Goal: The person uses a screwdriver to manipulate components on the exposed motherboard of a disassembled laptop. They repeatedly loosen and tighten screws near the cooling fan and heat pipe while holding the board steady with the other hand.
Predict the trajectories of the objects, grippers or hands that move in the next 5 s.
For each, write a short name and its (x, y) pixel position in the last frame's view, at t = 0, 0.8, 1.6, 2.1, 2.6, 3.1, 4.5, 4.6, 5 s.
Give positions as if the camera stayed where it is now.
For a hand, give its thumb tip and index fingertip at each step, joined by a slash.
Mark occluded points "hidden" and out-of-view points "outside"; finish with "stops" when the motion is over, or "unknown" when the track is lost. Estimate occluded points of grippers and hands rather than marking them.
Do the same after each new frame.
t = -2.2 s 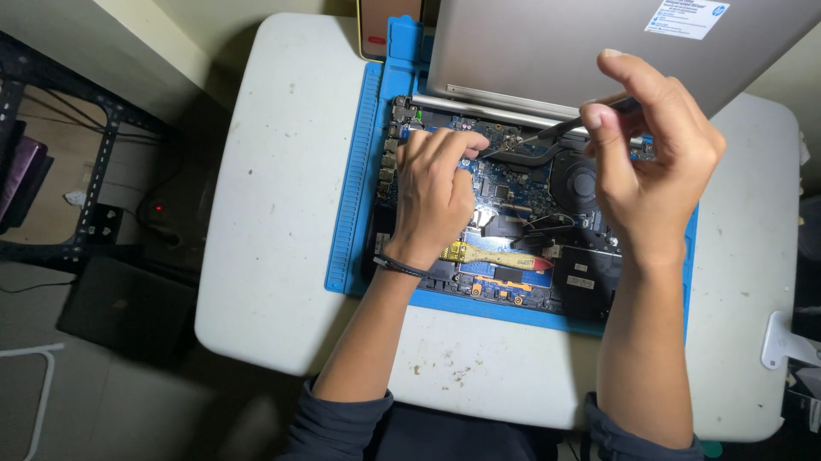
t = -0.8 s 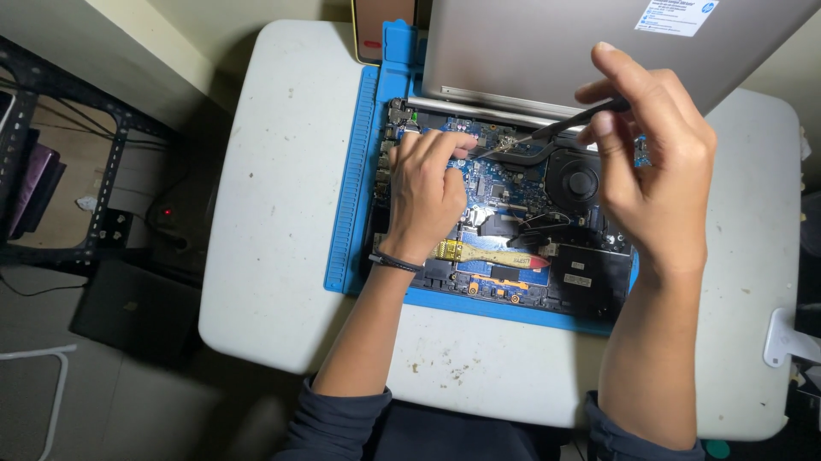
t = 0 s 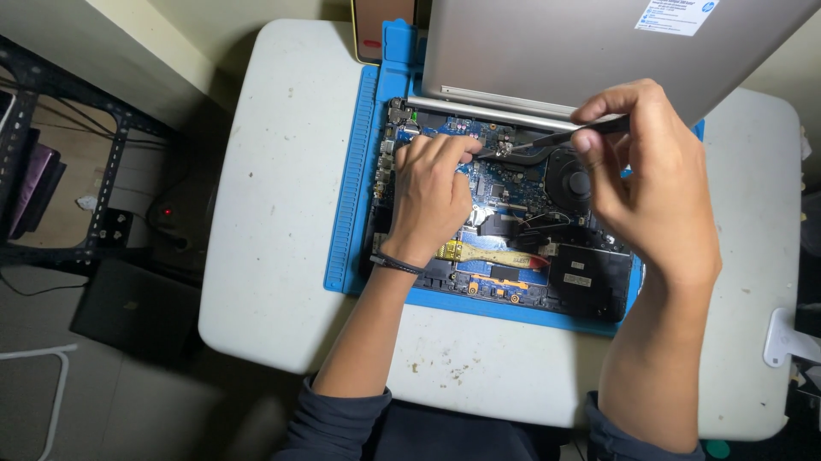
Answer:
black precision screwdriver with blue cap: (559, 138) (554, 139) (550, 141) (547, 141) (551, 140) (572, 127) (587, 130) (587, 131) (593, 133)
left hand: (450, 172)/(478, 150) (449, 174)/(473, 145) (451, 174)/(474, 146) (452, 172)/(474, 148) (460, 173)/(483, 148) (498, 169)/(499, 147) (504, 164)/(498, 160) (501, 161)/(496, 162) (500, 164)/(506, 176)
right hand: (588, 130)/(591, 121) (585, 123)/(584, 120) (572, 120)/(585, 128) (566, 124)/(577, 127) (573, 123)/(582, 121) (597, 97)/(627, 96) (632, 91)/(656, 83) stops

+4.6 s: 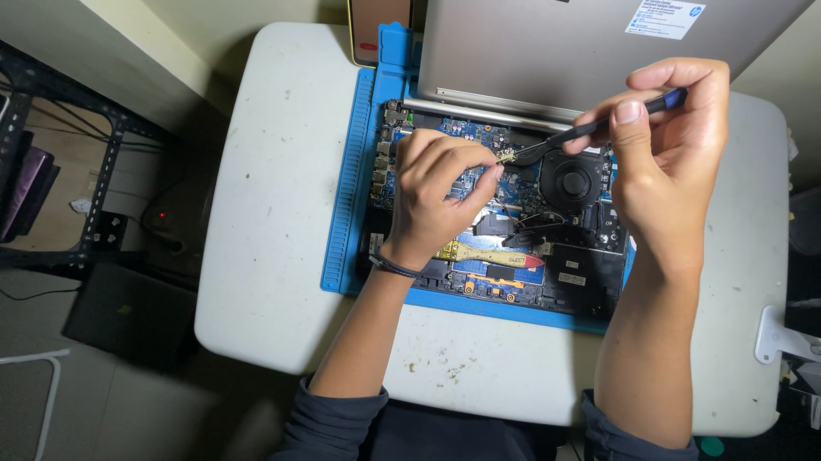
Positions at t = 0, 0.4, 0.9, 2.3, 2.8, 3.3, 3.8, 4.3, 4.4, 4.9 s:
black precision screwdriver with blue cap: (580, 132) (585, 134) (642, 122) (649, 119) stops
left hand: (496, 162)/(491, 163) (495, 165)/(501, 176) (462, 153)/(464, 154) (486, 156)/(486, 155) (488, 156)/(490, 152) (486, 156)/(490, 153) (486, 155)/(488, 153) (487, 155)/(489, 153) (487, 154)/(489, 154) (494, 157)/(491, 154)
right hand: (623, 92)/(646, 87) (624, 92)/(647, 89) (743, 77)/(752, 77) (756, 72)/(762, 72) (765, 83)/(771, 77) (761, 80)/(763, 76) stops

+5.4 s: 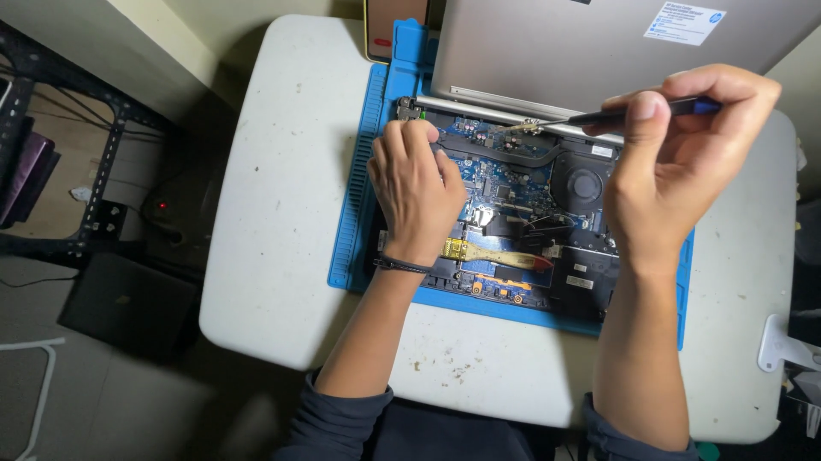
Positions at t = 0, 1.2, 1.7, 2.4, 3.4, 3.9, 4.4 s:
black precision screwdriver with blue cap: (593, 119) (490, 126) (467, 115) (465, 104) (471, 114) stops
right hand: (654, 89)/(680, 94) (514, 104)/(531, 109) (485, 84)/(499, 81) (478, 62)/(495, 49) (500, 88)/(505, 72) (512, 93)/(496, 50) (490, 94)/(485, 81)

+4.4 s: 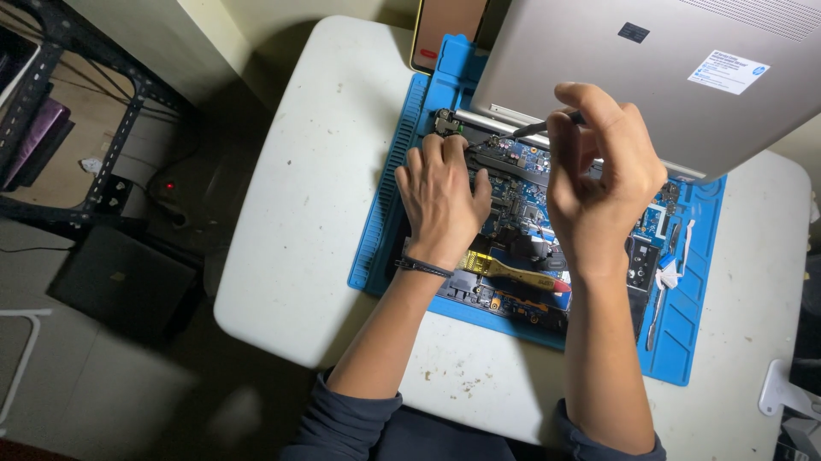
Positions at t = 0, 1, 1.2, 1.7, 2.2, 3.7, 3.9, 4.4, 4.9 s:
black precision screwdriver with blue cap: (532, 129) (541, 125) (552, 124) (545, 129) (545, 127) (538, 135) (533, 135) (528, 141) (526, 139)
right hand: (560, 110)/(561, 97) (579, 111)/(588, 76) (593, 101)/(607, 81) (591, 108)/(591, 89) (588, 115)/(596, 86) (574, 119)/(574, 108) (561, 130)/(571, 104) (545, 128)/(576, 88) (556, 127)/(559, 109)

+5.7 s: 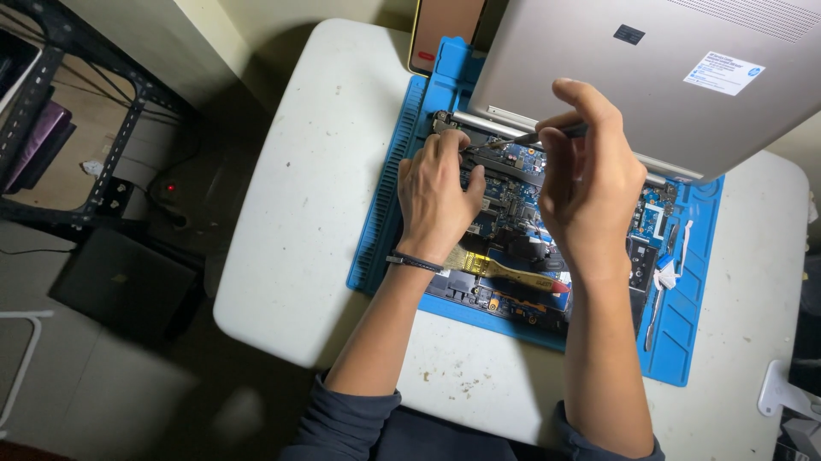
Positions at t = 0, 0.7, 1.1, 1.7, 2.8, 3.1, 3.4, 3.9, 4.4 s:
black precision screwdriver with blue cap: (529, 138) (534, 139) (535, 138) (532, 140) (539, 138) (533, 140) (539, 139) (547, 139) (612, 151)
left hand: (477, 170)/(464, 147) (478, 168)/(465, 146) (479, 168)/(466, 147) (479, 169)/(466, 148) (480, 171)/(467, 150) (480, 171)/(467, 149) (480, 171)/(467, 149) (482, 167)/(469, 149) (527, 174)/(524, 166)
right hand: (559, 123)/(567, 91) (565, 123)/(570, 121) (558, 120)/(576, 121) (548, 126)/(568, 128) (571, 126)/(577, 107) (553, 126)/(569, 119) (566, 125)/(579, 111) (570, 118)/(587, 126) (655, 110)/(674, 125)

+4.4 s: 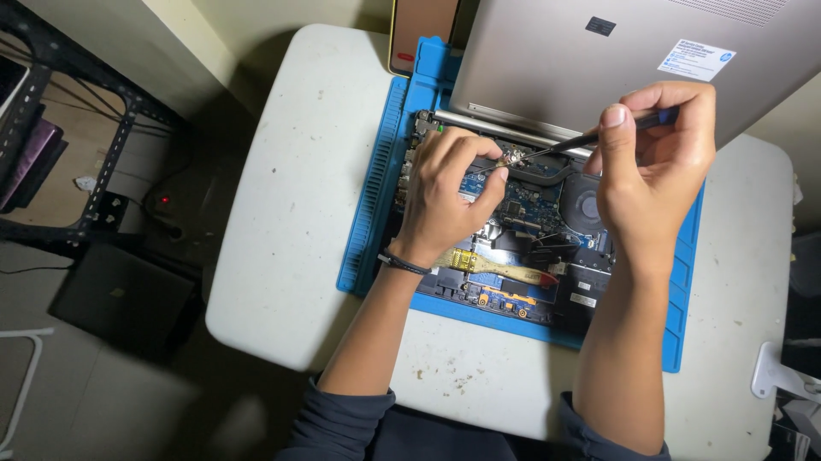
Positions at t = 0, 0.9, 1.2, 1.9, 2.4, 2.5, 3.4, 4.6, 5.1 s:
black precision screwdriver with blue cap: (577, 141) (592, 144) (593, 143) (596, 143) (593, 142) (593, 142) (589, 147) (573, 153) (599, 146)
left hand: (500, 169)/(496, 161) (510, 173)/(503, 170) (510, 169)/(500, 170) (509, 172)/(503, 167) (504, 167)/(501, 170) (501, 167)/(502, 170) (514, 170)/(503, 165) (492, 165)/(496, 184) (476, 158)/(478, 167)
right hand: (614, 99)/(635, 113) (634, 101)/(652, 111) (636, 106)/(655, 105) (642, 111)/(656, 103) (631, 117)/(648, 108) (633, 120)/(650, 108) (625, 129)/(650, 120) (602, 136)/(614, 131) (654, 110)/(680, 113)

